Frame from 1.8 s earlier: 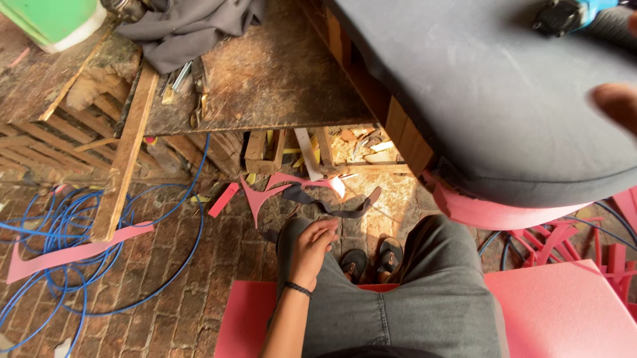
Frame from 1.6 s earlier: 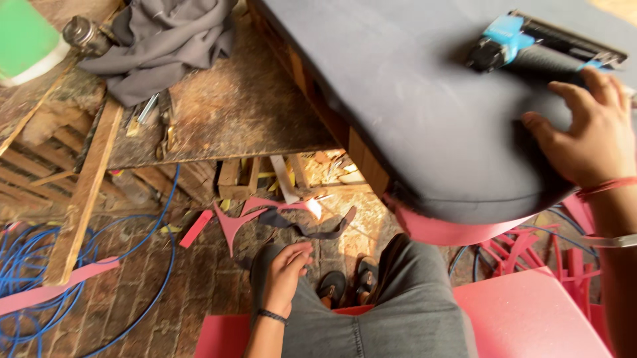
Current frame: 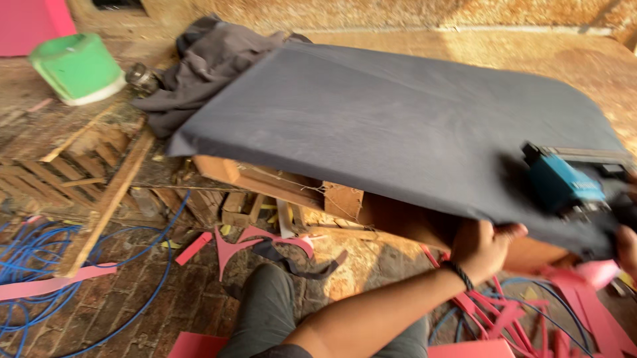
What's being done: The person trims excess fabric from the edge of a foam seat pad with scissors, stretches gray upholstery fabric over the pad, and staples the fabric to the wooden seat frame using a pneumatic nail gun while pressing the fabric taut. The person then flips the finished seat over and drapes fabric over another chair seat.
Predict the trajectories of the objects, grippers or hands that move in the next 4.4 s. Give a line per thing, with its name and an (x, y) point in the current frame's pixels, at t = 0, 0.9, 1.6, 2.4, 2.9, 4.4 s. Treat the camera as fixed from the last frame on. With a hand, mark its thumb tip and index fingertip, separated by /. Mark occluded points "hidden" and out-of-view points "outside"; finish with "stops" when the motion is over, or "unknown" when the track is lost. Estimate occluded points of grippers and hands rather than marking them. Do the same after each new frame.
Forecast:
wooden seat frame covered in gray fabric: (398, 144) (379, 139) stops
thin white string: (312, 188) (312, 188) (200, 241) (195, 233) (212, 232) (315, 242)
left hand: (527, 225)/(508, 219) (294, 193)/(301, 173) (233, 266)/(231, 280) (229, 261)/(229, 275) (227, 206)/(239, 206) (331, 208)/(331, 209)
right hand: (594, 214)/(608, 179) (380, 216)/(388, 181) (347, 214)/(359, 187) (231, 190)/(226, 194) (250, 243)/(250, 241) (343, 238)/(342, 238)

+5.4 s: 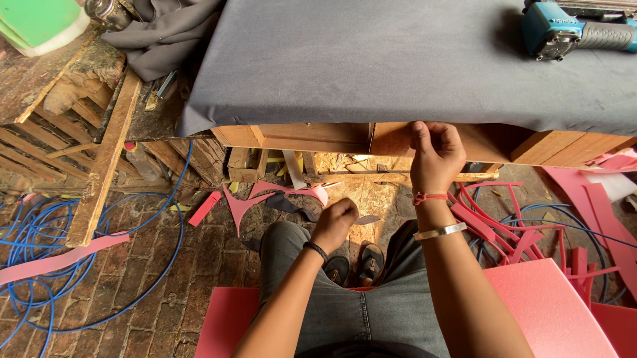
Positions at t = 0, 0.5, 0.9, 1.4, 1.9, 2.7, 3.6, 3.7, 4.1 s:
thin white string: hidden hidden (360, 222) (233, 210) outside (102, 337) (146, 260) (146, 262) hidden
left hand: (354, 212)/(354, 218) (335, 230)/(334, 232) (368, 213)/(370, 200) (217, 219)/(219, 218) outside/(45, 355) (73, 319)/(53, 309) (34, 298)/(58, 271) (68, 292)/(80, 273) (226, 235)/(221, 223)
right hand: (419, 122)/(423, 130) (382, 183)/(374, 184) (361, 227)/(357, 228) (342, 197)/(329, 187) (307, 191)/(302, 187) (316, 192)/(311, 189) (117, 252)/(114, 244) (117, 236)/(109, 222) (257, 171)/(257, 162)

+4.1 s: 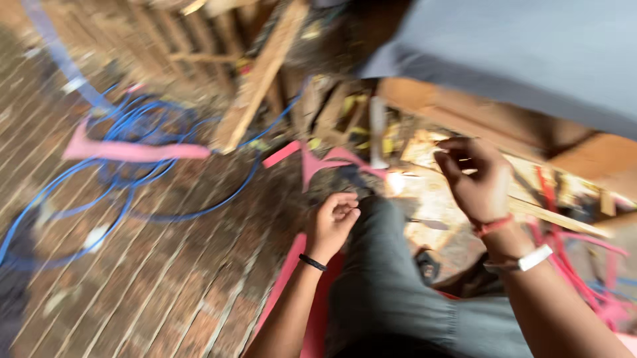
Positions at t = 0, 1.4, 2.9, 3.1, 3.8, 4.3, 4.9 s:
blue pneumatic staple gun: outside outside outside outside (625, 245) outside outside
left hand: (359, 208)/(355, 193) (584, 142)/(578, 137) (607, 177)/outside (604, 176)/outside (631, 135)/outside outside outside
right hand: (438, 155)/(441, 146) outside outside outside (614, 267)/(630, 223) outside outside

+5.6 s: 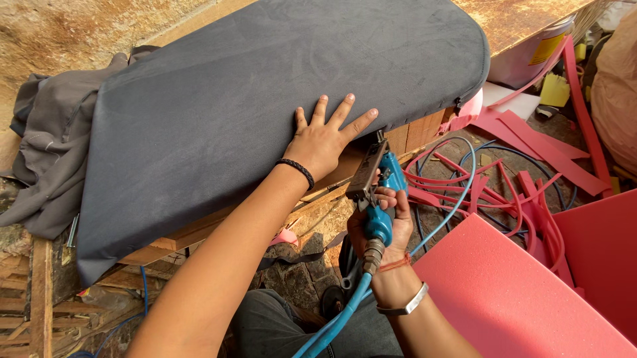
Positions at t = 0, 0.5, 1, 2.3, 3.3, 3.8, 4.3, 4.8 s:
wooden seat frame covered in gray fabric: (279, 114) (279, 114) (279, 114) (279, 114) (294, 84) (319, 87) stops
blue pneumatic staple gun: (378, 189) (377, 188) (341, 207) (320, 213) (388, 144) (349, 206) (323, 204) (271, 242)
left hand: (327, 139)/(376, 112) (327, 138)/(377, 112) (297, 166)/(311, 126) (257, 127)/(273, 116) (140, 208)/(164, 198) (288, 169)/(297, 134) (281, 181)/(288, 141) (242, 154)/(268, 128)
right hand: (402, 188)/(393, 196) (398, 184)/(395, 192) (363, 207)/(359, 218) (315, 215)/(306, 206) (389, 139)/(379, 134) (368, 201)/(340, 190) (337, 195)/(323, 189) (286, 231)/(265, 228)

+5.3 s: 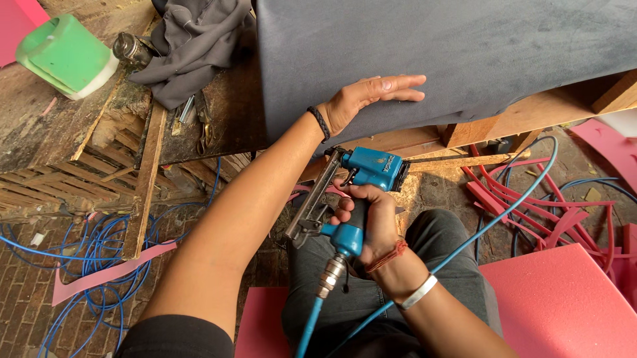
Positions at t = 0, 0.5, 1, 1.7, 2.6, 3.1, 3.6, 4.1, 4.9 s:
wooden seat frame covered in gray fabric: (453, 55) (453, 55) (453, 55) (453, 55) (453, 55) (469, 26) (473, 18) (515, 59) (517, 80)
blue pneumatic staple gun: (353, 194) (351, 197) (374, 195) (473, 172) (466, 178) (458, 157) (461, 149) outside (612, 174)
left hand: (389, 82)/(424, 76) (389, 80)/(423, 74) (376, 69)/(409, 63) (378, 80)/(408, 76) (370, 89)/(390, 78) (280, 113)/(281, 109) (273, 108)/(271, 121) (441, 207)/(409, 188) (365, 21)/(333, 32)
right hand: (354, 188)/(337, 182) (350, 194)/(340, 189) (374, 200)/(368, 203) (474, 199)/(468, 147) (460, 205)/(471, 156) (449, 186)/(465, 151) (442, 178)/(456, 174) (604, 157)/(609, 157) (551, 194)/outside

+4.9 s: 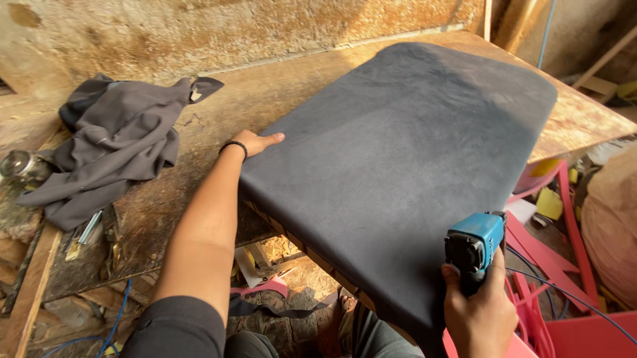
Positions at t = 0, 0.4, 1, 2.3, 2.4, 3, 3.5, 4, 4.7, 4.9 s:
wooden seat frame covered in gray fabric: (403, 174) (385, 171) (343, 170) stops
blue pneumatic staple gun: (476, 249) (509, 272) (451, 150) (339, 174) (339, 174) (339, 174) (338, 229) (321, 299) (433, 340) outside
left hand: (283, 139)/(257, 145) (260, 169)/(229, 170) (231, 257)/(234, 243) (266, 276)/(270, 289) (261, 284)/(264, 298) (249, 268)/(251, 266) (252, 260)/(250, 256) (257, 257)/(252, 262) (227, 276)/(215, 252) (255, 238)/(243, 205)
right hand: (446, 268)/(501, 240) (470, 284)/(497, 274) (451, 168)/(461, 146) (311, 276)/(319, 261) (303, 284)/(302, 288) (318, 242)/(319, 242) (340, 250)/(334, 212) (332, 325)/(316, 279) outside/(436, 324) outside

